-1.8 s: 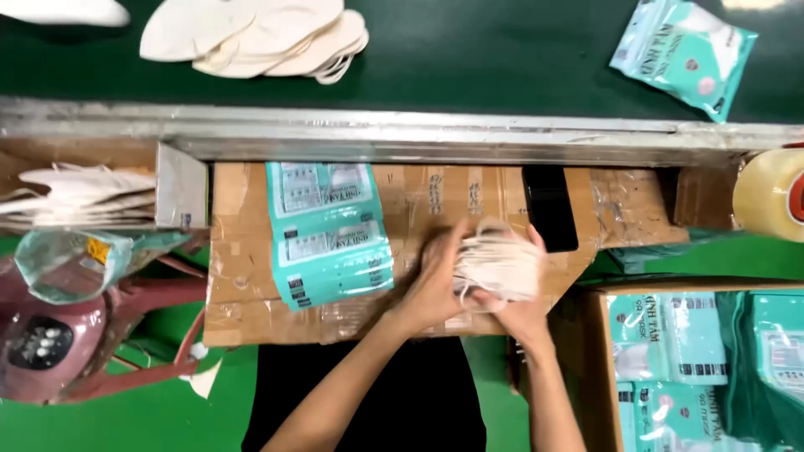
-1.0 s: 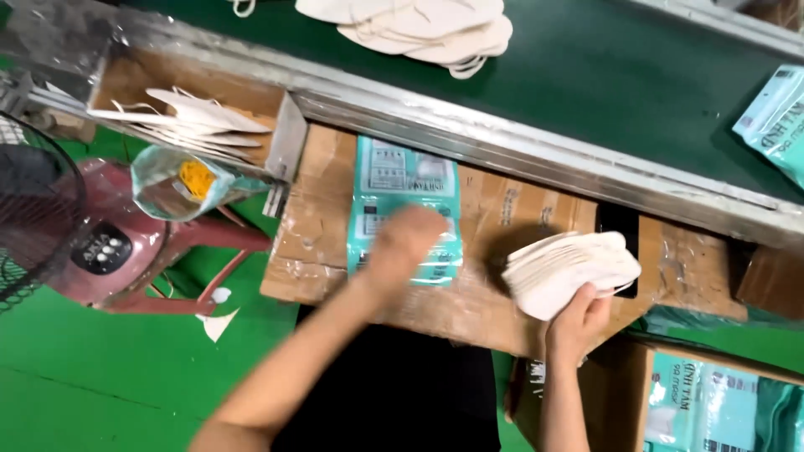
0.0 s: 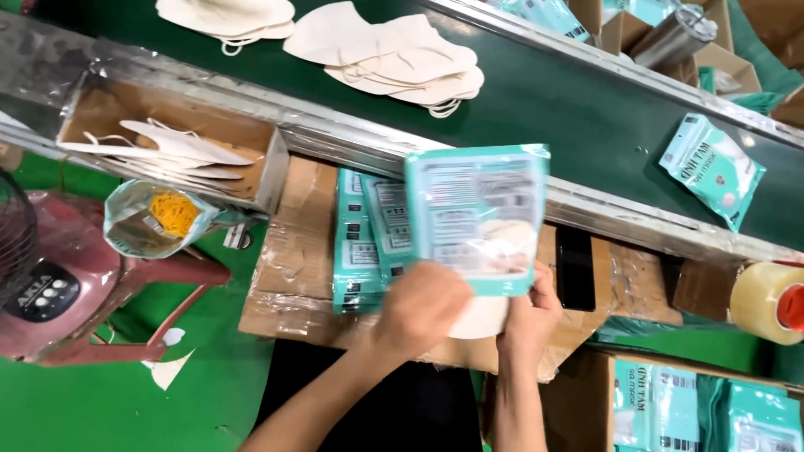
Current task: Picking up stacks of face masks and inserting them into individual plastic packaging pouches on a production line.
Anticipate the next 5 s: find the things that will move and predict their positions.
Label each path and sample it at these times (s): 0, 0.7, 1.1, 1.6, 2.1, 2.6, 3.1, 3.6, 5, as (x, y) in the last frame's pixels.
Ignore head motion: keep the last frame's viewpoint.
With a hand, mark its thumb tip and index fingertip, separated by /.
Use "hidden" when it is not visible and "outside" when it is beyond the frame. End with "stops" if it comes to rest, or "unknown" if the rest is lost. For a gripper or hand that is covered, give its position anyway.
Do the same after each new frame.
stack of white face masks: (492, 279) (506, 254) (506, 287) (507, 337) (505, 329) hidden hidden hidden hidden
teal plastic mask pouch: (477, 220) (490, 235) (496, 292) (477, 328) (472, 321) (762, 177) stops
stack of white face masks: (226, 18) (226, 18) (226, 18) (226, 18) (226, 18) (226, 18) (226, 18) (226, 18) (670, 315)
stack of empty teal pouches: (374, 241) (374, 241) (374, 241) (374, 241) (374, 241) (400, 241) (392, 239) (387, 242) (382, 246)
left hand: (466, 295)/(466, 292) (500, 321)/(505, 313) (524, 312)/(523, 289) (474, 285)/(475, 274) (500, 299)/(501, 294) (344, 233)/(328, 205) (347, 202)/(339, 184) (347, 211)/(346, 196) (551, 261)/(585, 238)
right hand: (509, 274)/(511, 273) (522, 280)/(512, 263) (522, 313)/(534, 294) (567, 291)/(565, 283) (512, 307)/(518, 297) (570, 227)/(565, 224) (440, 216)/(446, 200) (442, 239)/(452, 211) (652, 321)/(669, 300)

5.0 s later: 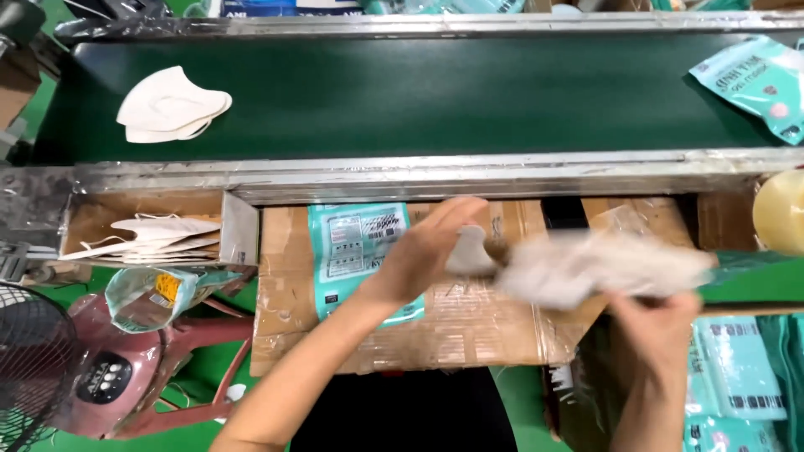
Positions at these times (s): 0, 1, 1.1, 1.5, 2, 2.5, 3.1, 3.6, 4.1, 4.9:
stack of white face masks: (601, 267) (523, 292) (524, 295) (515, 287) (401, 297) (405, 285) (416, 267) (429, 297) (443, 332) (440, 336)
teal plastic mask pouch: (361, 249) (361, 249) (361, 249) (361, 249) (347, 244) (371, 250) (363, 219) (462, 295) (450, 319) (449, 318)
left hand: (468, 244)/(492, 213) (516, 323)/(488, 242) (514, 320)/(489, 240) (482, 319)/(467, 271) (360, 284)/(364, 275) (367, 289)/(363, 285) (385, 278)/(383, 266) (417, 309)/(407, 264) (383, 290)/(389, 279) (417, 295)/(417, 286)
right hand: (598, 277)/(609, 251) (500, 311)/(550, 248) (507, 312)/(558, 253) (550, 290)/(548, 280) (419, 277)/(419, 260) (417, 275)/(426, 263) (430, 302)/(424, 293) (460, 314)/(476, 299) (505, 274)/(504, 269) (462, 299)/(466, 287)

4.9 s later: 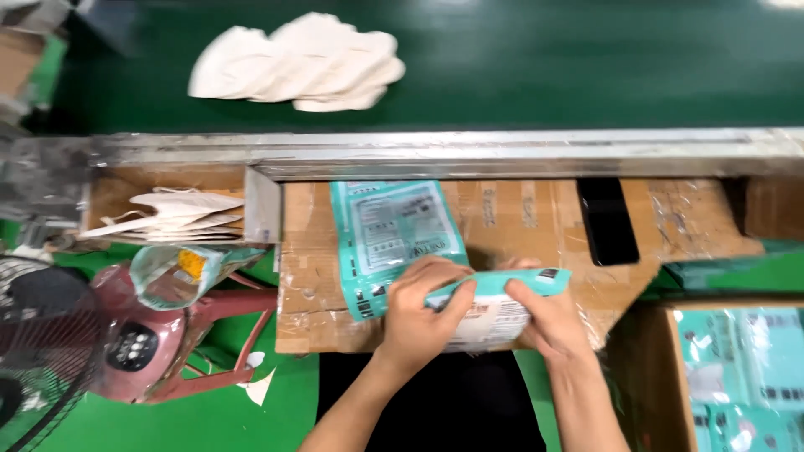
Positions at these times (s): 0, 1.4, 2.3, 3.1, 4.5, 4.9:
teal plastic mask pouch: (492, 305) (514, 86) stops
stack of white face masks: (301, 65) (561, 280) (556, 286) (505, 290) (453, 226) (462, 270)
teal plastic mask pouch: (402, 235) (402, 235) (402, 235) (392, 248) (437, 218) (438, 303)
left hand: (470, 284)/(470, 274) (535, 313)/(517, 230) (533, 310)/(528, 256) (409, 290)/(412, 283) (464, 315)/(466, 299) (469, 321)/(468, 285)
right hand: (509, 287)/(513, 274) (554, 308)/(606, 243) (531, 310)/(551, 260) (540, 278)/(543, 252) (478, 269)/(469, 248) (481, 337)/(490, 315)

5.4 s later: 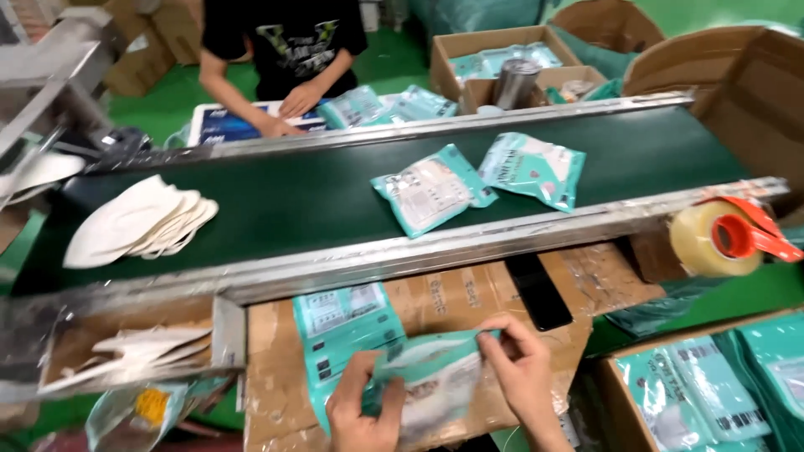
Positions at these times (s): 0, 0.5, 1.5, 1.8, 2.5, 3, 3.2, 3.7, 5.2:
stack of white face masks: (440, 389) (436, 405) hidden hidden hidden hidden hidden hidden hidden
teal plastic mask pouch: (430, 380) (439, 395) (512, 163) stops
stack of white face masks: (141, 221) (141, 221) (354, 202) (544, 343) (506, 363) (500, 363) (511, 346) (395, 339) (418, 406)
teal plastic mask pouch: (345, 320) (345, 320) (345, 320) (345, 320) (345, 320) (345, 320) (345, 320) (318, 336) (377, 336)
left hand: (394, 377)/(385, 362) (396, 372)/(393, 371) (377, 214)/(383, 196) (501, 356)/(523, 323) (500, 406)/(467, 320) (482, 388)/(447, 336) (401, 382)/(406, 361) (349, 331)/(351, 329) (391, 390)/(369, 358)
right hand: (482, 343)/(479, 334) (474, 346)/(472, 348) (475, 296)/(475, 271) (517, 343)/(519, 313) (495, 380)/(529, 311) (507, 374)/(505, 353) (531, 345)/(521, 333) (409, 323)/(403, 309) (437, 377)/(455, 347)

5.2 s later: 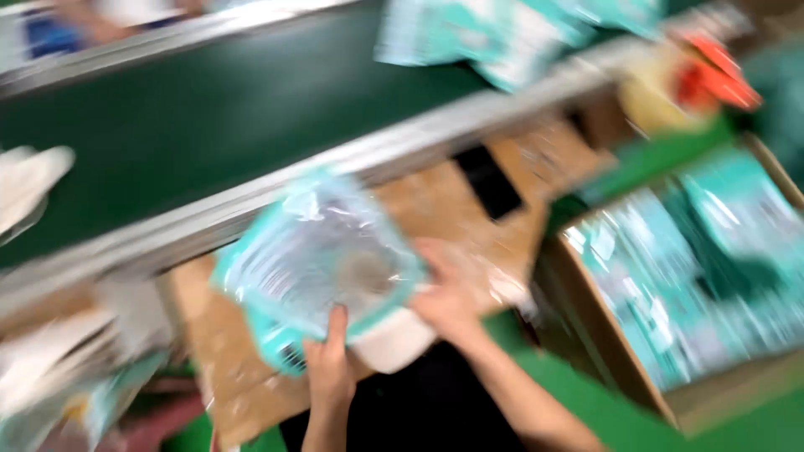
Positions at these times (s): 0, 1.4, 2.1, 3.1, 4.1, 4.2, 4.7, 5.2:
stack of white face masks: (383, 314) (431, 356) hidden hidden hidden hidden hidden hidden
teal plastic mask pouch: (320, 261) (416, 338) (430, 222) (411, 85) stops
stack of empty teal pouches: (279, 345) (279, 345) (279, 345) (279, 295) (309, 363) (290, 386) outside outside
left hand: (348, 311)/(318, 285) (350, 332)/(346, 321) (314, 316)/(265, 276) (233, 326)/(222, 310) (281, 398)/(290, 368) (272, 420)/(280, 382) outside outside
right hand: (395, 286)/(408, 252) (463, 281)/(465, 272) (459, 212)/(462, 222) (341, 281)/(328, 262) (333, 298)/(323, 290) (315, 320)/(303, 309) outside (46, 366)/(1, 382)

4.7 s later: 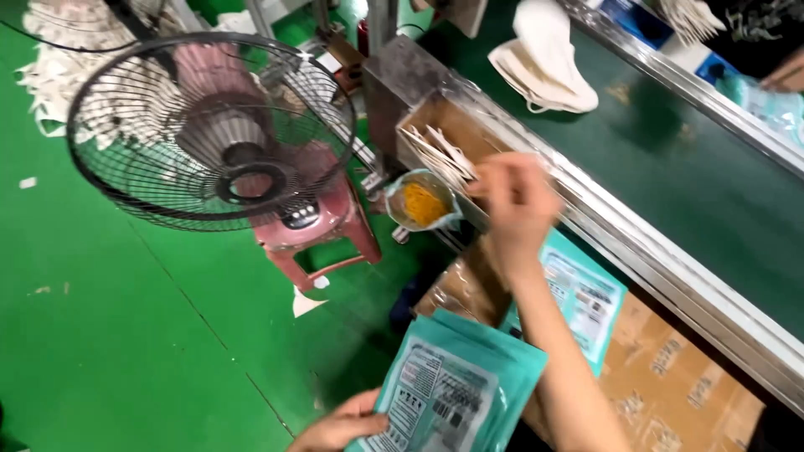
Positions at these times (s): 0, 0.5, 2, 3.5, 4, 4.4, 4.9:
stack of empty teal pouches: (452, 392) (457, 376) (575, 318) (565, 317) (566, 325) (571, 327) (564, 328)
left hand: (386, 425)/(412, 389) (410, 383)/(425, 354) (550, 271)/(539, 246) (543, 288)/(536, 279) (560, 267)/(547, 234) (555, 296)/(550, 267) (692, 224)/(749, 173)
right hand: (490, 168)/(490, 164) (571, 205)/(560, 187) (699, 341)/(670, 321) (637, 333)/(634, 310) (641, 324)/(642, 312) (635, 369)/(612, 341) (654, 393)/(639, 366)

